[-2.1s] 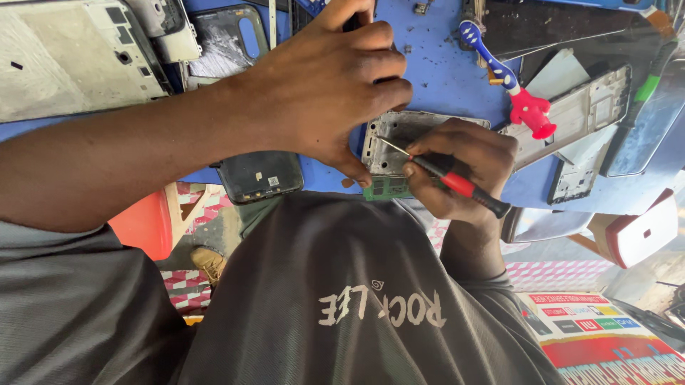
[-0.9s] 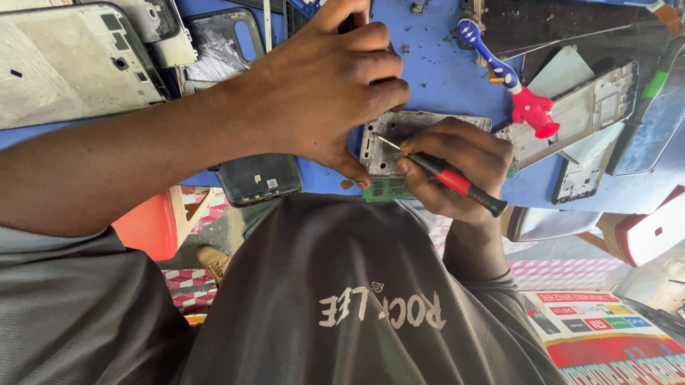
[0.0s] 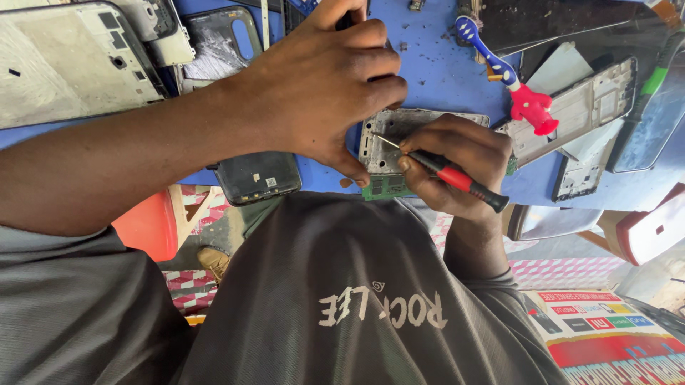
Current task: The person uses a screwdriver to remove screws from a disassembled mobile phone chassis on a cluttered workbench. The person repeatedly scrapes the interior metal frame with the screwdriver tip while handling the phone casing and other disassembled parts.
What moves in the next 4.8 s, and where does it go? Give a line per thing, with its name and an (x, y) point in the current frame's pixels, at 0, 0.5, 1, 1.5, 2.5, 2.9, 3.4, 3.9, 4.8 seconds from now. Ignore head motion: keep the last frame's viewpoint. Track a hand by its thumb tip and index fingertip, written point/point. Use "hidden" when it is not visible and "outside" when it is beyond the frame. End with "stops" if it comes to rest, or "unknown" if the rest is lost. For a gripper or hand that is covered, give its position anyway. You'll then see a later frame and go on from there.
red and black screwdriver: (447, 174) (451, 173) (451, 173) (451, 173) (448, 173) (450, 173) (449, 169) (462, 175) (449, 126)
silver metal phone frame: (423, 143) (423, 143) (423, 143) (422, 143) (423, 143) (422, 143) (422, 143) (423, 144) (410, 148)
right hand: (405, 157)/(411, 140) (407, 160)/(412, 140) (406, 158)/(412, 142) (407, 156)/(412, 141) (402, 157)/(408, 142) (403, 159)/(409, 144) (400, 154)/(408, 141) (416, 160)/(415, 139) (394, 134)/(404, 125)

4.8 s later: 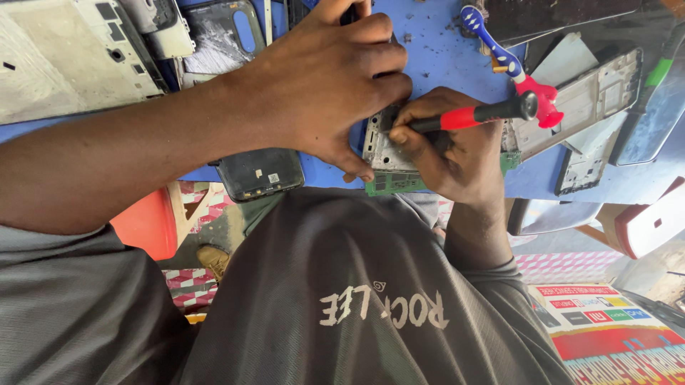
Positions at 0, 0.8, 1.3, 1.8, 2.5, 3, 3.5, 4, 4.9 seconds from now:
red and black screwdriver: (452, 120) (450, 112) (445, 111) (443, 119) (451, 111) (454, 118) (451, 120) (463, 119) (466, 112)
right hand: (396, 128)/(406, 119) (389, 128)/(402, 121) (386, 128)/(398, 121) (386, 130)/(396, 123) (393, 120)/(400, 113) (393, 125)/(401, 118) (396, 125)/(401, 118) (398, 116)/(400, 110) (402, 112)/(405, 105)

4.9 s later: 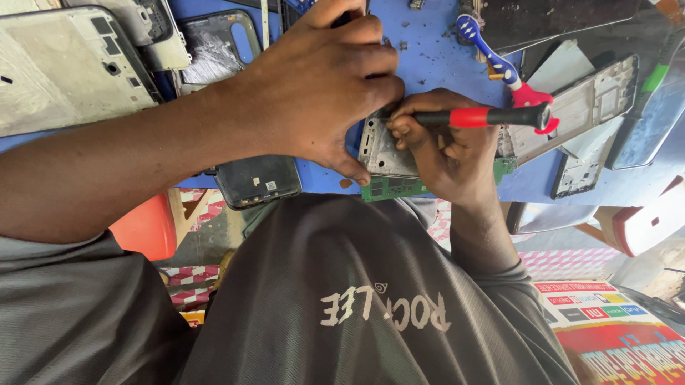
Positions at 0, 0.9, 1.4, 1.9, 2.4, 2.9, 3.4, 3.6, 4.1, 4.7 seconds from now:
red and black screwdriver: (462, 118) (457, 123) (454, 117) (432, 118) (433, 112) (427, 116) (433, 122) (434, 123) (430, 144) (441, 146)
silver metal phone frame: (409, 150) (409, 150) (406, 149) (391, 149) (390, 144) (387, 142) (389, 141) (390, 141) (385, 144) (397, 141)
left hand: (353, 183)/(383, 94) (354, 182)/(382, 95) (350, 186)/(379, 93) (346, 184)/(365, 97) (347, 181)/(370, 93) (349, 177)/(363, 93) (348, 173)/(368, 91) stops
right hand: (399, 117)/(402, 110) (397, 118)/(401, 110) (395, 118)/(396, 111) (384, 122)/(388, 113) (381, 119)/(387, 106) (380, 115)/(387, 105) (381, 118)/(389, 105) (381, 117)/(387, 105) (377, 124)/(386, 106) (398, 137)/(402, 115)

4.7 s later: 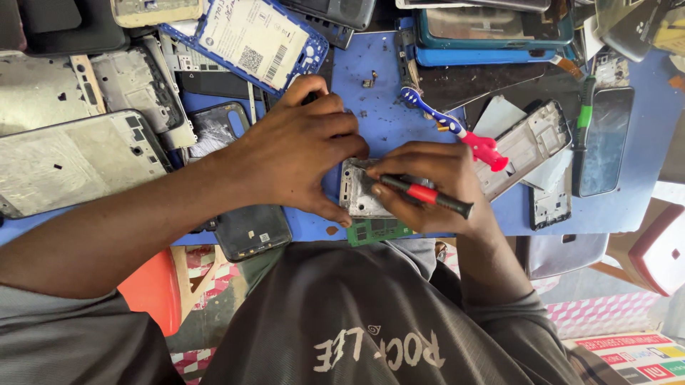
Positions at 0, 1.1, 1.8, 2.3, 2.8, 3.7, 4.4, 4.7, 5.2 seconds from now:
red and black screwdriver: (417, 191) (418, 204) (426, 199) (429, 188) (457, 208) (431, 237) (427, 230) (432, 226) (437, 227)
silver metal phone frame: (380, 192) (379, 191) (384, 190) (387, 191) (396, 177) (394, 171) (390, 162) stops
left hand: (341, 227)/(353, 154) (343, 233)/(356, 153) (343, 234)/(356, 154) (344, 232)/(356, 154) (345, 217)/(355, 143) (354, 226)/(340, 149) (354, 233)/(370, 138) (361, 231)/(373, 143) (357, 228)/(367, 150)
right hand: (379, 188)/(379, 169) (372, 214)/(373, 202) (379, 201)/(383, 190) (381, 193)/(385, 182) (413, 200)/(414, 176) (406, 206)/(407, 194) (399, 205)/(402, 191) (403, 195)/(413, 180) (410, 193)/(419, 183)

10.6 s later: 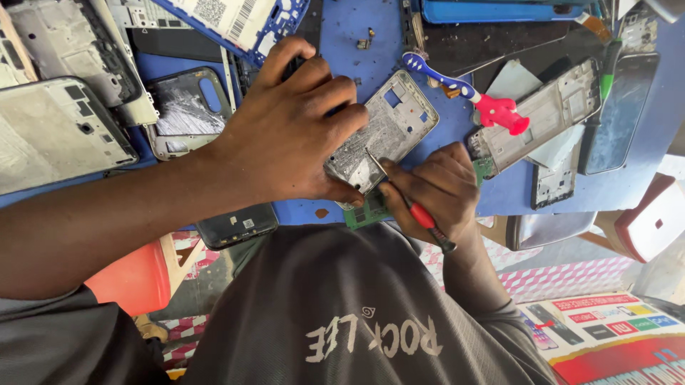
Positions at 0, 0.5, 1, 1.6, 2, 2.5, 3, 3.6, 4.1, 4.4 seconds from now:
red and black screwdriver: (416, 210) (420, 205) (423, 199) (420, 209) (425, 196) (421, 203) (421, 203) (425, 191) (423, 193) (423, 200)
left hand: (349, 205)/(351, 120) (350, 205)/(349, 120) (349, 206)/(348, 123) (354, 208)/(366, 119) stops
right hand: (386, 174)/(395, 162) (386, 173)/(394, 160) (392, 170)/(398, 157) (385, 174)/(393, 158) (394, 165)/(399, 148) (390, 168)/(399, 160) (391, 169)/(398, 154) (392, 167)/(401, 149) stops

